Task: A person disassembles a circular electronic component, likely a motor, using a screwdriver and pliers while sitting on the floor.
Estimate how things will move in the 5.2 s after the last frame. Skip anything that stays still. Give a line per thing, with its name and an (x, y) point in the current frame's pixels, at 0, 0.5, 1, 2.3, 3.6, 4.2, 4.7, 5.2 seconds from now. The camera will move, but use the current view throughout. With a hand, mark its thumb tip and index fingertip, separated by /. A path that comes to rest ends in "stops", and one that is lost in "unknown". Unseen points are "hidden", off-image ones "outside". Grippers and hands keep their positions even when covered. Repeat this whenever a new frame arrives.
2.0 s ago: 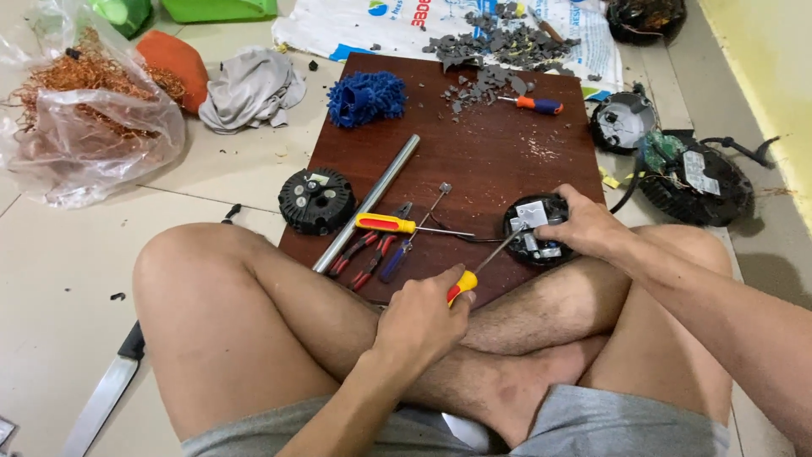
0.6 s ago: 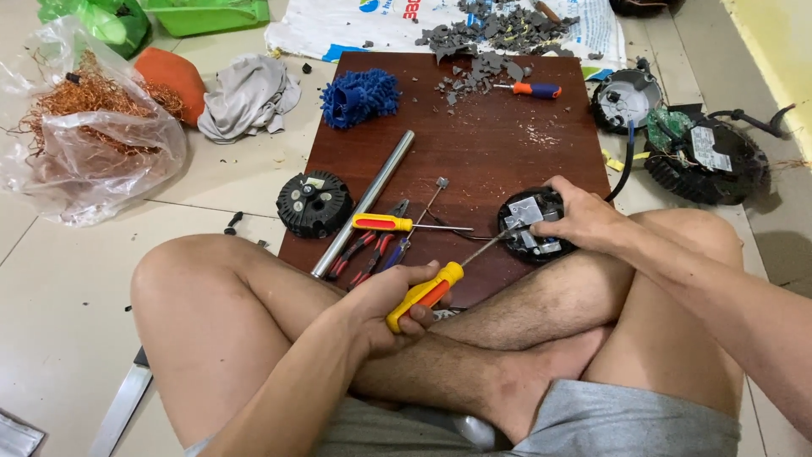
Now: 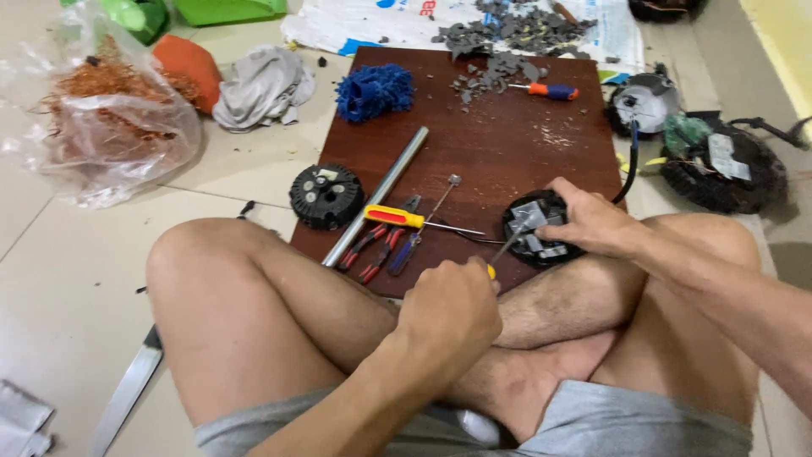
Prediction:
long yellow and red screwdriver: (490, 269) (484, 277) (481, 268) (477, 260) (473, 274) (473, 280) (513, 272) (509, 277)
round black motor housing with circuit board and cable: (540, 227) (552, 224) (530, 216) (554, 226) (541, 211) (540, 211) (538, 211) (544, 208)
left hand: (492, 288)/(475, 288) (498, 281)/(490, 293) (470, 284)/(468, 288) (471, 283)/(470, 261) (467, 295)/(466, 269) (469, 300)/(469, 273) (502, 312)/(493, 272) (503, 268)/(509, 287)
right hand: (540, 234)/(546, 206) (542, 232)/(553, 192) (504, 183)/(510, 194) (534, 188)/(565, 191) (535, 210)/(552, 186) (537, 210)/(555, 187) (528, 196)/(544, 192) (534, 197)/(553, 192)

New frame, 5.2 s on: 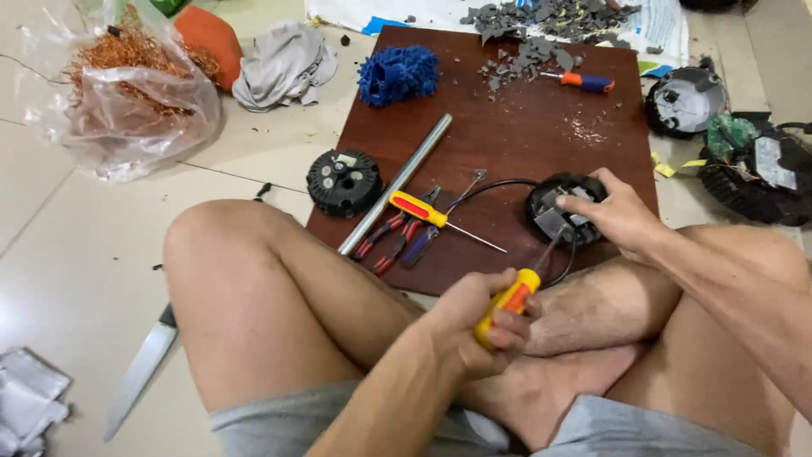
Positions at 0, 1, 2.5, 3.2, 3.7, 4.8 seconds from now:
long yellow and red screwdriver: (525, 282) (536, 265) (504, 276) (512, 285) (502, 276) (495, 260)
left hand: (519, 271)/(524, 292) (545, 273)/(530, 303) (498, 289)/(477, 296) (501, 322)/(481, 286) (499, 303)/(473, 286) (467, 253)/(465, 276)

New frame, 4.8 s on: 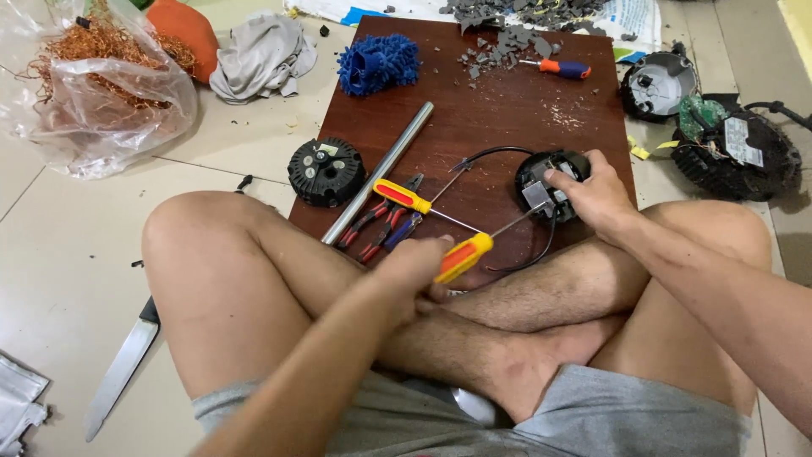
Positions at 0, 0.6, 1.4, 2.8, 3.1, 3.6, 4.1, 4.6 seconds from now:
long yellow and red screwdriver: (482, 242) (497, 250) (479, 240) (485, 264) (484, 259) (475, 254) (424, 207) (403, 201)
left hand: (454, 237)/(453, 260) (498, 220)/(497, 270) (455, 272)/(447, 247) (482, 285)/(457, 282) (476, 288)/(451, 260) (481, 272)/(453, 273) (433, 216)/(421, 232) (408, 204)/(404, 223)
right hand: (544, 173)/(572, 168) (542, 174)/(571, 164) (540, 175)/(568, 168) (535, 176)/(555, 173) (540, 174)/(559, 174) (534, 175)/(556, 175) (562, 167)/(597, 168) (449, 200)/(449, 195)

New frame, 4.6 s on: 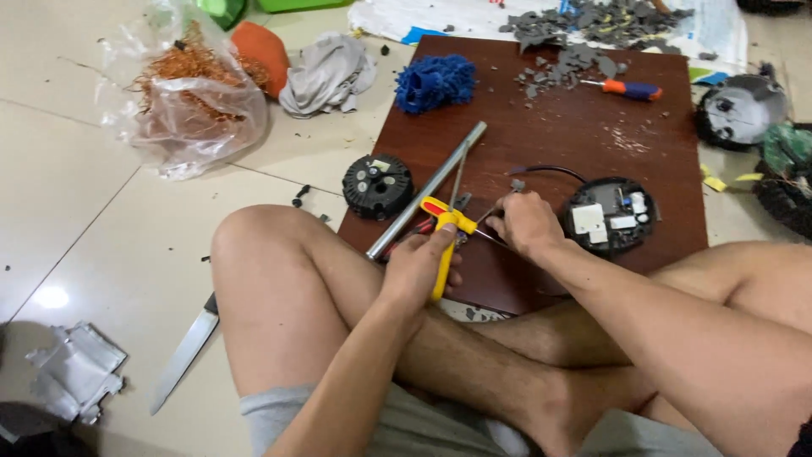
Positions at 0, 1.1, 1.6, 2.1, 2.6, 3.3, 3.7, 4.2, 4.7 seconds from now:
long yellow and red screwdriver: (448, 222) (469, 231) (507, 272) (508, 278) (507, 278) (512, 287) (521, 283) (537, 287) (530, 286)
round black motor housing with circuit board and cable: (609, 216) (609, 216) (604, 214) (597, 215) (597, 214) (587, 219) (575, 209) (599, 222) (591, 224)
left hand: (453, 226)/(448, 243) (472, 234)/(466, 252) (497, 290)/(498, 267) (500, 295)/(501, 271) (497, 296)/(500, 272) (503, 311)/(504, 282) (519, 286)/(521, 302) (523, 278)/(540, 294) (520, 310)/(527, 280)
right hand: (495, 221)/(495, 215) outside (595, 223)/(635, 188) (590, 220)/(621, 181) (589, 223)/(619, 181) (572, 218)/(597, 194) (567, 199)/(574, 186) (590, 214)/(607, 208) (586, 225)/(590, 201)

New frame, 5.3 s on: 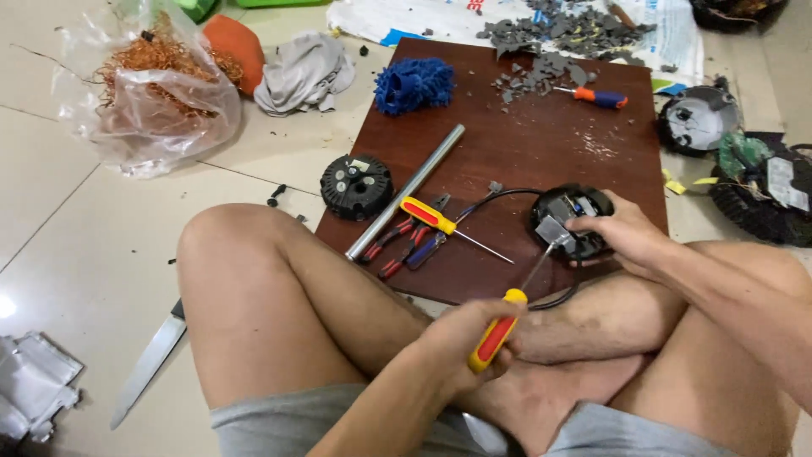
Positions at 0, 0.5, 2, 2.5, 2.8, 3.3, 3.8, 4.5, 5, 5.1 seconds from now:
long yellow and red screwdriver: (514, 300) (513, 286) (495, 285) (497, 289) (493, 288) (489, 291) (486, 279) (495, 286) (491, 289) (493, 294)
left hand: (524, 306)/(518, 313) (502, 263)/(514, 295) (495, 298)/(461, 287) (482, 277)/(470, 299) (496, 301)/(461, 290) (487, 295)/(458, 297) (479, 277)/(454, 285) (491, 305)/(464, 278) (488, 296)/(459, 289) (490, 292)/(464, 297)

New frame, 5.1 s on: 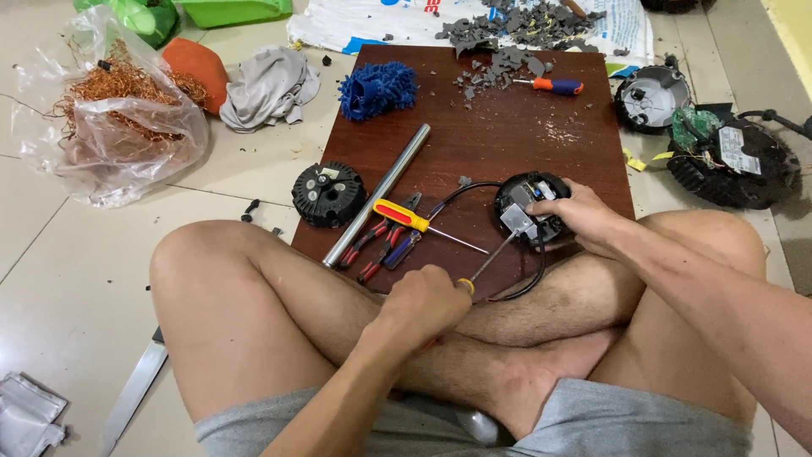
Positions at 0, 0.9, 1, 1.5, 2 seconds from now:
long yellow and red screwdriver: (466, 286) (468, 296) (467, 295) (465, 300) (415, 246)
left hand: (461, 283)/(440, 292) (491, 302)/(464, 317) (494, 312)/(452, 300) (468, 288)/(469, 323) (425, 236)/(413, 247)
right hand: (522, 207)/(537, 194) (514, 212)/(527, 195) (517, 211)/(529, 195) (516, 212)/(529, 197) (533, 228)/(516, 194)

